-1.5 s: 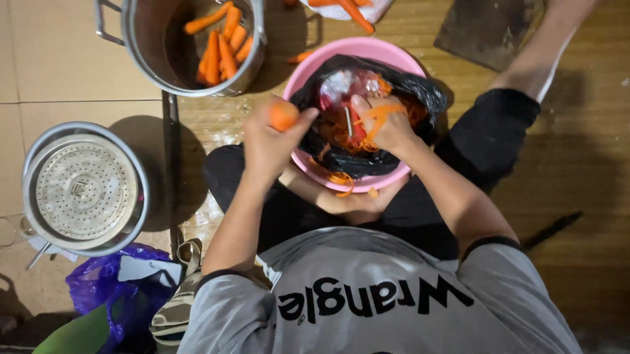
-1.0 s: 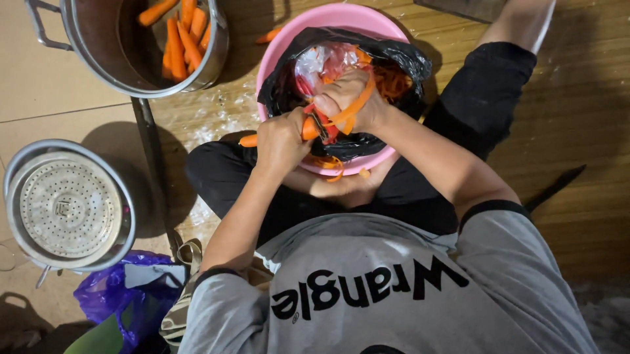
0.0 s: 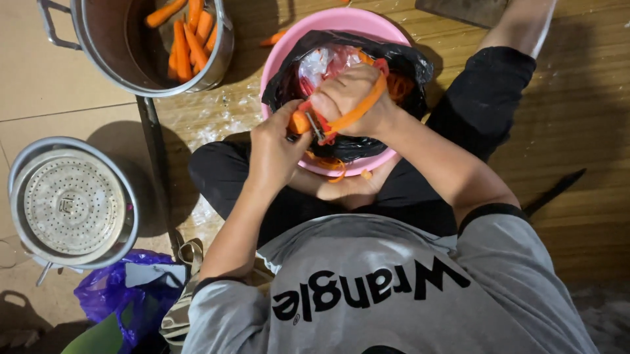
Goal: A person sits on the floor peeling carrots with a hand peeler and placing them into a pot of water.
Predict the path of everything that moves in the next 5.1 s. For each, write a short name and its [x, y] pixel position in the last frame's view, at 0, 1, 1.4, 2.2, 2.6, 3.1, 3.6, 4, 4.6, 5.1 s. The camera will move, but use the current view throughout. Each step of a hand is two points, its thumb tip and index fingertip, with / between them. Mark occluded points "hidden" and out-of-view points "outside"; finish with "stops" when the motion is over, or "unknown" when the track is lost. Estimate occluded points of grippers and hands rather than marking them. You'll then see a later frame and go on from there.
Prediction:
red hand peeler: [318, 124] [319, 111] [312, 110] [332, 94] [298, 125] [348, 96] [320, 109] [308, 119] [323, 112] [346, 101]
carrot: [303, 121] [280, 113] [289, 124] [285, 122] [282, 124] [287, 122] [288, 125] [281, 120] [286, 118] [279, 122]
left hand: [305, 135]/[297, 103] [282, 138]/[273, 109] [290, 144]/[270, 126] [276, 148]/[256, 126] [282, 141]/[262, 115] [280, 140]/[264, 115] [288, 146]/[271, 127] [276, 140]/[260, 114] [280, 134]/[262, 113] [275, 141]/[255, 119]
right hand: [315, 94]/[324, 100] [319, 84]/[336, 99] [301, 92]/[319, 98] [322, 92]/[345, 94] [295, 101]/[305, 102] [346, 79]/[356, 82] [306, 101]/[322, 101] [301, 112]/[314, 119] [319, 95]/[332, 101] [341, 87]/[355, 96]

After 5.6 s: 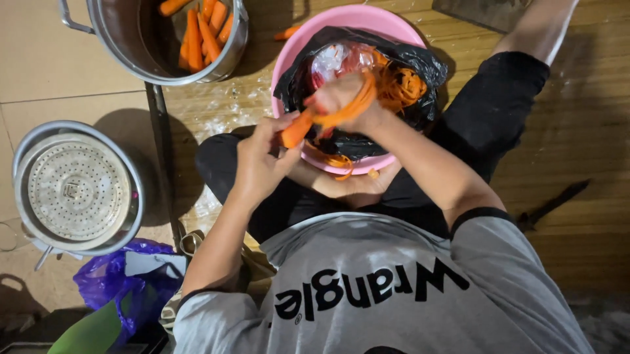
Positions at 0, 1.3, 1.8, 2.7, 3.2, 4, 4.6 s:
red hand peeler: [320, 115] [304, 127] [329, 111] [351, 127] [344, 118] [357, 136] [353, 144]
carrot: [298, 127] [291, 129] [292, 114] [218, 94] [291, 131] [150, 25] outside
left hand: [300, 144]/[286, 123] [295, 141]/[282, 122] [278, 141]/[265, 131] [212, 131]/[177, 114] [270, 160]/[255, 141] outside outside
right hand: [312, 106]/[326, 105] [296, 107]/[316, 111] [321, 90]/[340, 99] [350, 115]/[357, 124] [342, 94]/[359, 112] [353, 112]/[373, 124] [349, 123]/[363, 134]

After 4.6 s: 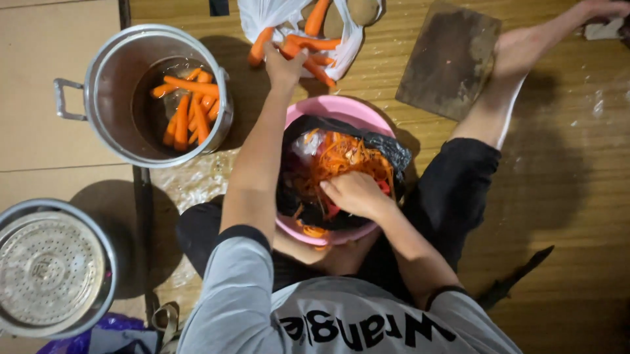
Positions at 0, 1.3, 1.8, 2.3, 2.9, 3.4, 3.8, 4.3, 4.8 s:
red hand peeler: [332, 205] [330, 162] [340, 162] [321, 183] [310, 183] [316, 174] [301, 191] [304, 185] [332, 159]
carrot: [307, 63] [292, 198] [300, 164] [309, 184] [295, 193] [286, 180] [290, 194] [283, 189] [279, 186]
left hand: [304, 54]/[282, 45] [311, 195]/[308, 189] [311, 184]/[303, 153] [310, 200]/[304, 171] [299, 208]/[292, 179] [287, 197]/[277, 174] [295, 205]/[290, 179] [289, 201]/[277, 183] [276, 203]/[267, 182]
right hand: [327, 187]/[340, 195] [320, 153]/[331, 159] [345, 142]/[350, 156] [321, 161]/[327, 170] [305, 165]/[321, 175] [316, 154]/[329, 164] [290, 172]/[308, 175] [300, 164]/[309, 169] [334, 141]/[342, 152]

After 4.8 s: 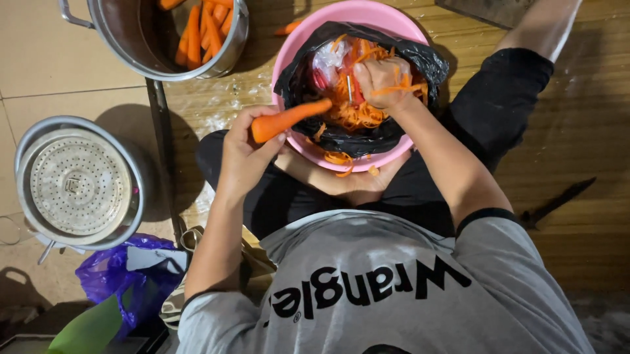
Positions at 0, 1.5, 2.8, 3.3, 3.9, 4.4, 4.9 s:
red hand peeler: [354, 88] [354, 93] [346, 100] [321, 116] [313, 125] [319, 118] [357, 96]
carrot: [288, 118] [288, 118] [304, 117] [303, 128] [297, 128] [294, 113] [294, 115]
left hand: [285, 139]/[274, 114] [289, 132]/[272, 107] [305, 138]/[288, 113] [308, 139]/[296, 114] [306, 141]/[293, 114] [297, 135]/[278, 107] [282, 150]/[270, 127]
right hand: [358, 64]/[366, 80] [356, 72]/[368, 87] [341, 77]/[358, 91] [314, 94]/[332, 102] [300, 107]/[320, 109] [309, 94]/[329, 102] [360, 74]/[372, 88]

